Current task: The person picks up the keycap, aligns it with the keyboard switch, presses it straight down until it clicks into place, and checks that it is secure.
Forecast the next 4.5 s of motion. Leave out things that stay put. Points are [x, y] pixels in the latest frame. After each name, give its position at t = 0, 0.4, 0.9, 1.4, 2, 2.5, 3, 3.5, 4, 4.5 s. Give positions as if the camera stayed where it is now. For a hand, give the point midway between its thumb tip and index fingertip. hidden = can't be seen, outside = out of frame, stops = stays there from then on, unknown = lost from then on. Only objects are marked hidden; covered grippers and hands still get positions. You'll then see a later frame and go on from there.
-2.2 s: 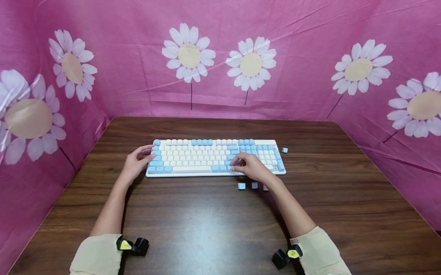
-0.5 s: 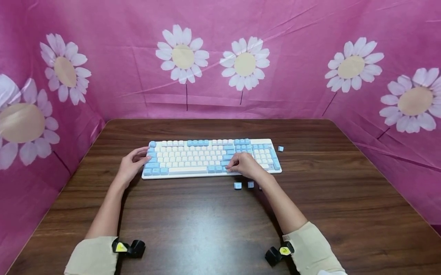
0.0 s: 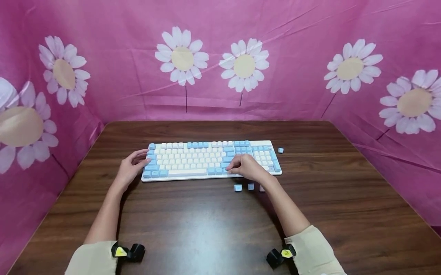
right hand: [231, 173] [233, 171] [239, 176] [242, 187] [242, 189] [242, 190] [242, 190] [242, 191] [242, 189] [240, 183]

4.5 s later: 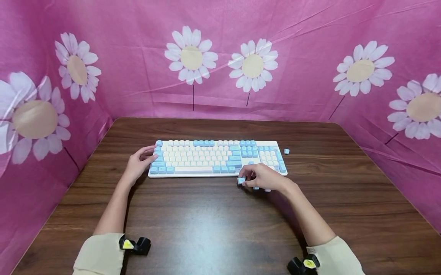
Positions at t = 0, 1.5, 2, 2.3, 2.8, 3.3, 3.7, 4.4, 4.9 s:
light blue keycap: [241, 180] [239, 168] stops
right hand: [245, 183] [245, 169] stops

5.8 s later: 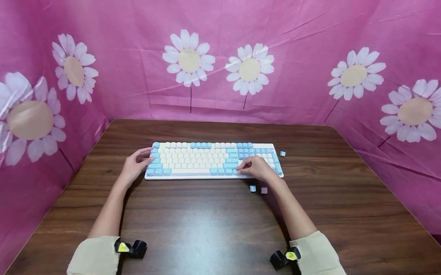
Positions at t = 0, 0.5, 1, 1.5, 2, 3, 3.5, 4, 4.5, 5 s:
small light blue keycap: [253, 189] [253, 189] [253, 189] [253, 189] [253, 188] [253, 188] [253, 187] [253, 182] [253, 174] [251, 170]
right hand: [242, 173] [243, 172] [250, 169] [257, 181] [257, 188] [257, 191] [256, 190] [257, 185] [256, 175] [256, 171]

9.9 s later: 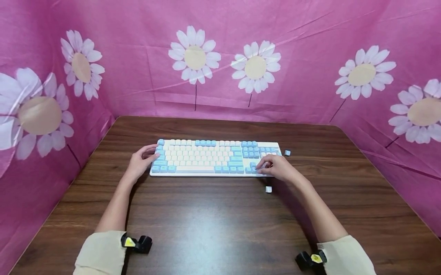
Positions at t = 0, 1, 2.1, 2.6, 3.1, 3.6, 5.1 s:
white keycap: [269, 189] [269, 189] [268, 188] [272, 181] [275, 175] [278, 170] [278, 169]
right hand: [263, 172] [276, 187] [273, 192] [276, 185] [280, 178] [284, 173] [286, 170]

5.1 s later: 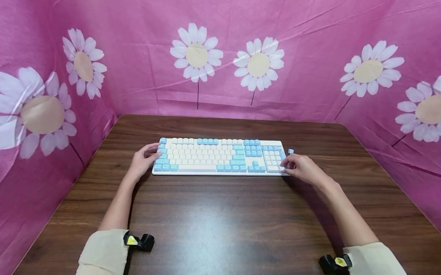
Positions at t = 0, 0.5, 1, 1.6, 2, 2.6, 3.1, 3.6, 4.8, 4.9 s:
right hand: [289, 170] [288, 168] [289, 168] [289, 168] [289, 169] [289, 170] [291, 171] [297, 156] [297, 152] [297, 152]

